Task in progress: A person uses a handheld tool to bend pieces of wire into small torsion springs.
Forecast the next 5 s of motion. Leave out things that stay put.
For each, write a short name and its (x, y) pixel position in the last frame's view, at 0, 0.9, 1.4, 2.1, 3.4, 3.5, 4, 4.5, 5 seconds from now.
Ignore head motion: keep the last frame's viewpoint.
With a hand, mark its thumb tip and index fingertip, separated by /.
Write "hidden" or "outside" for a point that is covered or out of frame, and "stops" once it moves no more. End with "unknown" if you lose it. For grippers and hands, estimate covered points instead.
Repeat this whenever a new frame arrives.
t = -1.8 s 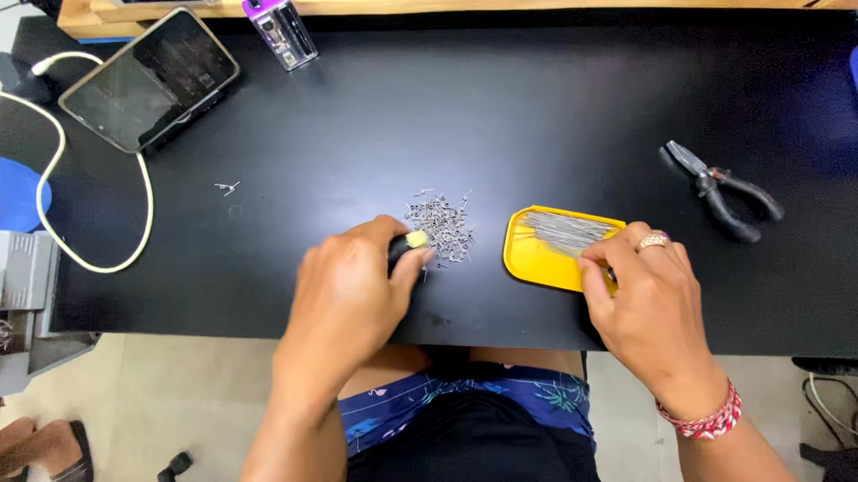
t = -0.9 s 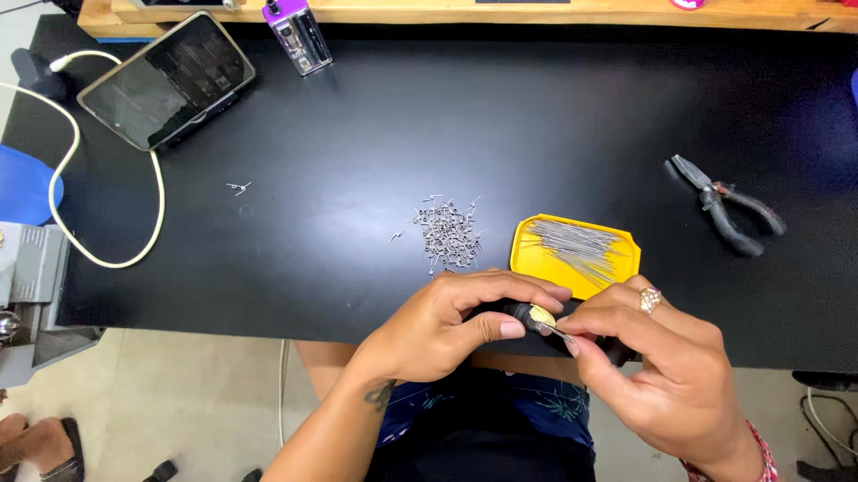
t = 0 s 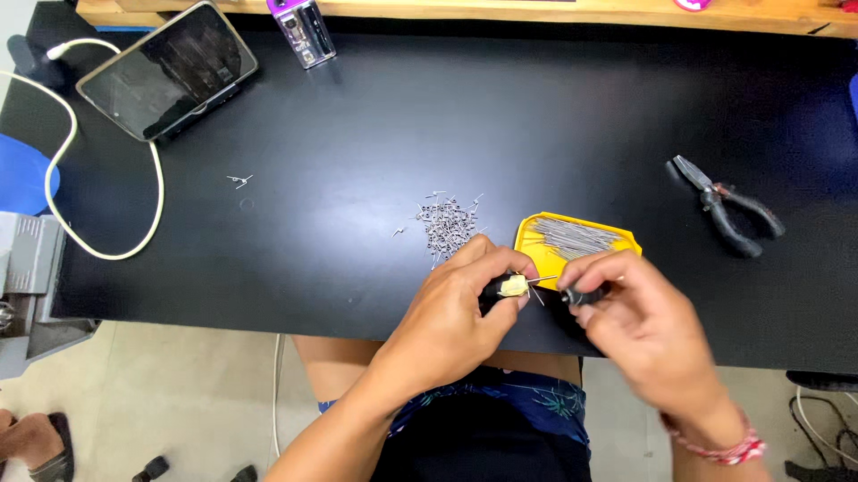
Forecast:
black mandrel tool with yellow tape: (504, 288) (522, 297) (530, 287) (537, 279) (469, 269) (483, 285) (520, 333) (510, 319) (498, 299)
black cylindrical winding tool: (585, 293) (571, 290) (574, 281) (574, 278) (629, 279) (634, 295) (608, 354) (596, 341) (578, 294)
thin wire piece: (538, 295) (543, 294) (547, 284) (548, 279) hidden hidden hidden hidden hidden
thin wire piece: hidden hidden hidden hidden (578, 256) (580, 262) (547, 353) (551, 318) (531, 300)
left hand: (517, 300)/(530, 282) (512, 310)/(525, 287) (513, 297)/(530, 273) (520, 280)/(552, 264) (492, 286)/(485, 249) (508, 305)/(504, 277) (516, 340)/(553, 331) (533, 339)/(535, 316) (512, 311)/(528, 292)
right hand: (578, 311)/(584, 296) (575, 307)/(568, 282) (572, 295)/(573, 276) (562, 304)/(578, 258) (610, 266)/(606, 272) (601, 280)/(605, 291) (565, 357)/(555, 354) (561, 339)/(555, 326) (575, 312)/(576, 286)

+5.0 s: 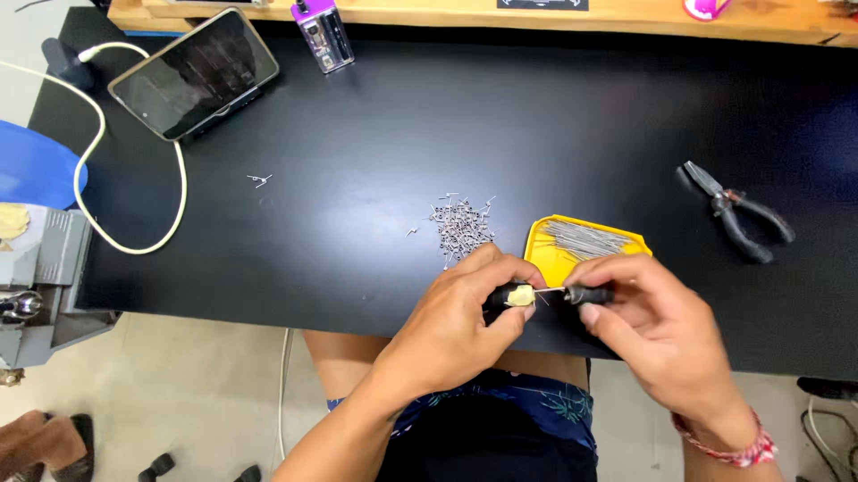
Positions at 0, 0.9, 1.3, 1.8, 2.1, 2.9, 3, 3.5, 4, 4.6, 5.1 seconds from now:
black mandrel tool with yellow tape: (511, 297) (531, 309) (542, 308) (542, 296) (547, 300) (475, 243) (440, 242) (492, 267) (544, 294) (552, 310) (529, 296)
black cylindrical winding tool: (589, 295) (579, 307) (583, 306) (579, 293) (582, 297) (686, 261) (678, 272) (633, 284) (643, 320) (634, 348) (595, 312)
thin wire piece: (543, 299) (554, 328) (553, 319) (555, 295) (559, 301) hidden hidden hidden hidden hidden hidden
thin wire piece: hidden hidden hidden hidden hidden hidden hidden (588, 263) (589, 302) (579, 322) (560, 302)
left hand: (524, 309)/(540, 291) (528, 317)/(543, 301) (527, 304)/(560, 294) (524, 296)/(557, 282) (530, 297)/(570, 279) (499, 253)/(474, 243) (453, 259)/(414, 256) (523, 292)/(512, 250) (548, 312)/(572, 281) (559, 325)/(582, 301) (533, 306)/(556, 290)
right hand: (586, 312)/(587, 286) (578, 331)/(588, 295) (613, 277)/(592, 345) (580, 308)/(576, 276) (600, 275)/(606, 330) (669, 265)/(683, 245) (641, 269)/(637, 261) (614, 273)/(611, 278) (609, 308)/(617, 317) (593, 326)/(590, 329) (570, 318)/(578, 300)

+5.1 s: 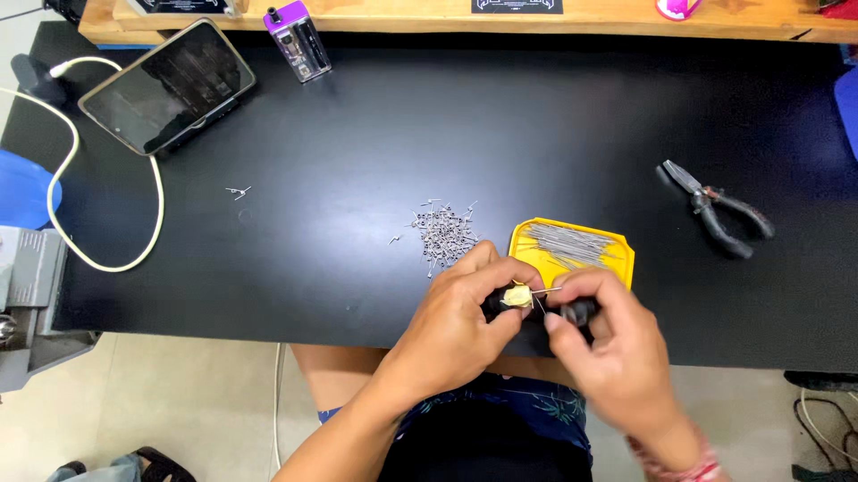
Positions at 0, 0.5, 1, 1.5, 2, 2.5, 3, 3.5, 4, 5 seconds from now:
black mandrel tool with yellow tape: (509, 299) (524, 304) (531, 306) (538, 303) (541, 299) (520, 280) (412, 251) (497, 279) (522, 315) (508, 300)
black cylindrical winding tool: (576, 312) (566, 299) (567, 301) (572, 300) (569, 296) (629, 272) (609, 283) (626, 297) (612, 352) (576, 297)
thin wire piece: hidden hidden hidden hidden hidden hidden (570, 264) (574, 270) (555, 332) (534, 303)
left hand: (514, 309)/(536, 292) (530, 313)/(542, 292) (524, 319)/(532, 288) (523, 302)/(562, 284) (521, 299)/(562, 281) (543, 297)/(531, 266) (427, 261)/(401, 259) (507, 298)/(518, 267) (520, 326)/(550, 303) (519, 307)/(534, 293)
right hand: (553, 319)/(559, 301) (574, 313)/(565, 312) (586, 289)/(590, 331) (588, 268)/(603, 351) (596, 282)/(590, 324) (623, 292)/(641, 261) (593, 275)/(593, 273) (595, 285)/(599, 294) (571, 336)/(568, 337) (574, 313)/(566, 294)

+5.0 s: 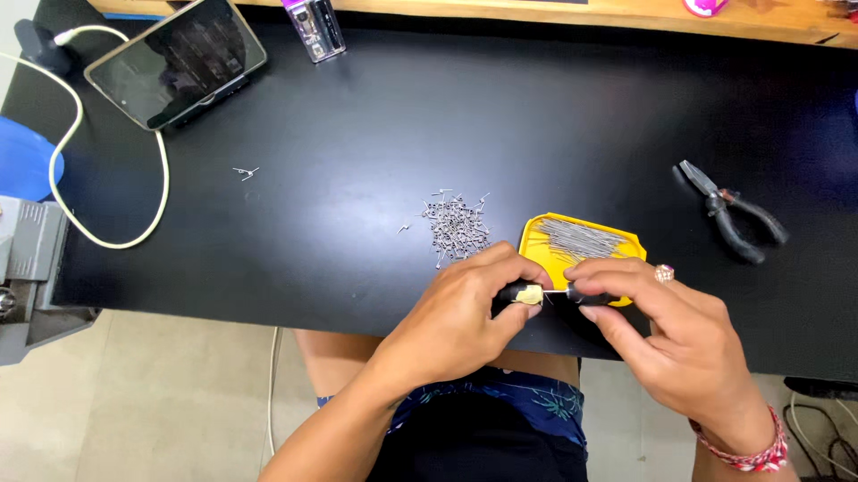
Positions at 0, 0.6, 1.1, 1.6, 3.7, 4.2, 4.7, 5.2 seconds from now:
black mandrel tool with yellow tape: (520, 295) (539, 300) (546, 292) (548, 290) hidden hidden hidden (472, 301)
black cylindrical winding tool: (590, 295) (572, 297) (579, 291) (577, 288) hidden hidden (644, 292) (640, 278)
left hand: (532, 302)/(547, 289) (528, 312)/(541, 281) (531, 294)/(570, 270) (534, 294)/(575, 271) (467, 134)/(453, 136) unknown
right hand: (587, 310)/(580, 291) (592, 284)/(586, 316) (600, 262)/(609, 350) (603, 277)/(603, 317) (574, 211)/(578, 218) unknown

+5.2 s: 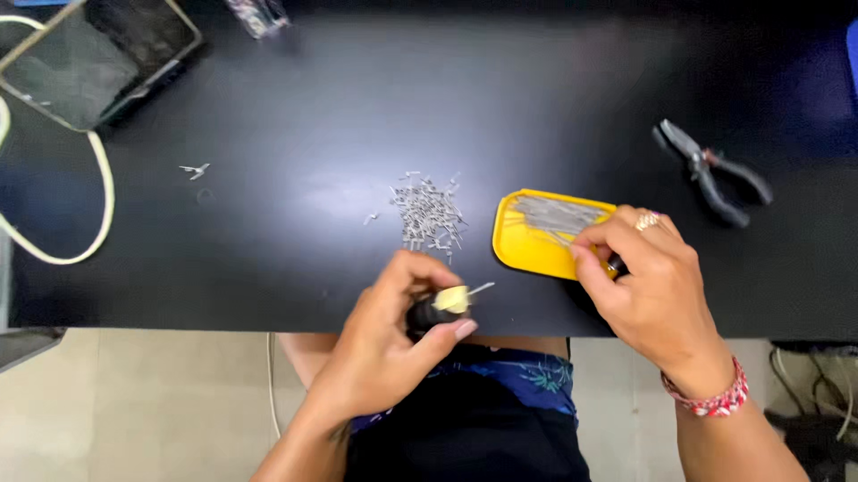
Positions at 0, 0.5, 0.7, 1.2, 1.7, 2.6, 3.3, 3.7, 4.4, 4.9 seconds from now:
black mandrel tool with yellow tape: (440, 307) (474, 314) (470, 317) (458, 307) (456, 297) (476, 307) (492, 295) (490, 288) (452, 270) (407, 245)
black cylindrical winding tool: (615, 265) (564, 352) (555, 354) (542, 342) (533, 280) (530, 294) (534, 286) (520, 280) (645, 246) (599, 259)
thin wire piece: (559, 238) (507, 330) (502, 329) (494, 304) (477, 297) (505, 325) (506, 306) (507, 290) hidden hidden
left hand: (464, 324)/(449, 285) (467, 323)/(501, 302) (460, 325)/(498, 300) (478, 320)/(493, 291) (458, 309)/(476, 290) (469, 321)/(483, 296) (472, 303)/(500, 274) (472, 299)/(499, 263) (479, 284)/(470, 254) (432, 259)/(418, 234)
right hand: (588, 244)/(583, 253) (523, 321)/(536, 341) (516, 322)/(523, 337) (502, 313)/(494, 309) (532, 301)/(528, 273) (533, 317)/(530, 278) (548, 258)/(560, 325) (537, 276)/(542, 285) (620, 264)/(636, 236) (583, 250)/(584, 252)

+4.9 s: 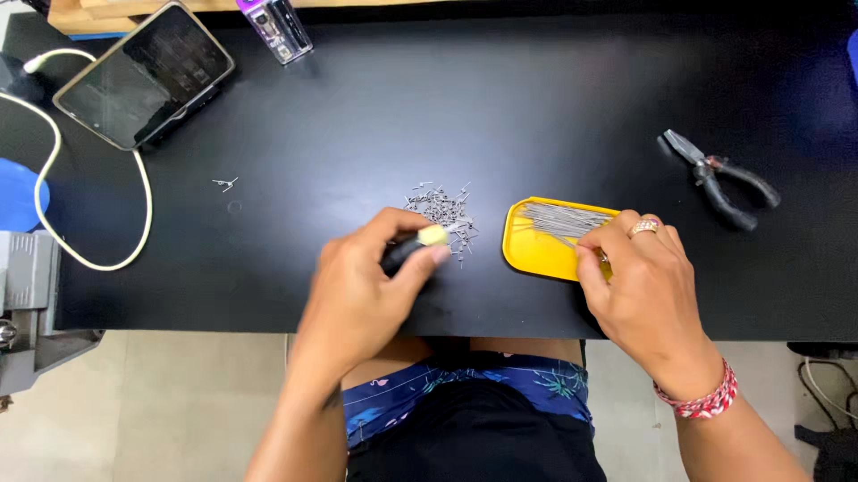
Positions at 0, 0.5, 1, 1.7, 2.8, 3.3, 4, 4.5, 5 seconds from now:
black mandrel tool with yellow tape: (418, 242) (497, 289) (493, 295) (483, 285) (504, 281) (506, 281) (467, 272) (427, 257) (427, 279)
black cylindrical winding tool: (605, 258) (596, 313) (574, 339) (560, 275) (547, 272) (540, 275) (665, 253) (678, 258) (604, 267)
thin wire piece: (564, 241) (541, 294) (522, 303) (507, 285) (522, 277) (522, 283) hidden hidden hidden
left hand: (442, 256)/(429, 232) (501, 306)/(525, 275) (498, 310)/(517, 282) (492, 294)/(505, 277) (492, 290)/(514, 265) (489, 291)/(521, 258) (485, 291)/(493, 260) (439, 272)/(438, 255) (438, 292)/(452, 268)
right hand: (589, 249)/(591, 251) (564, 294)/(571, 307) (540, 309)/(532, 313) (556, 294)/(553, 270) (552, 279)/(559, 284) (554, 264)/(566, 313) (653, 283)/(675, 244) (638, 252)/(634, 248) (587, 255)/(587, 256)

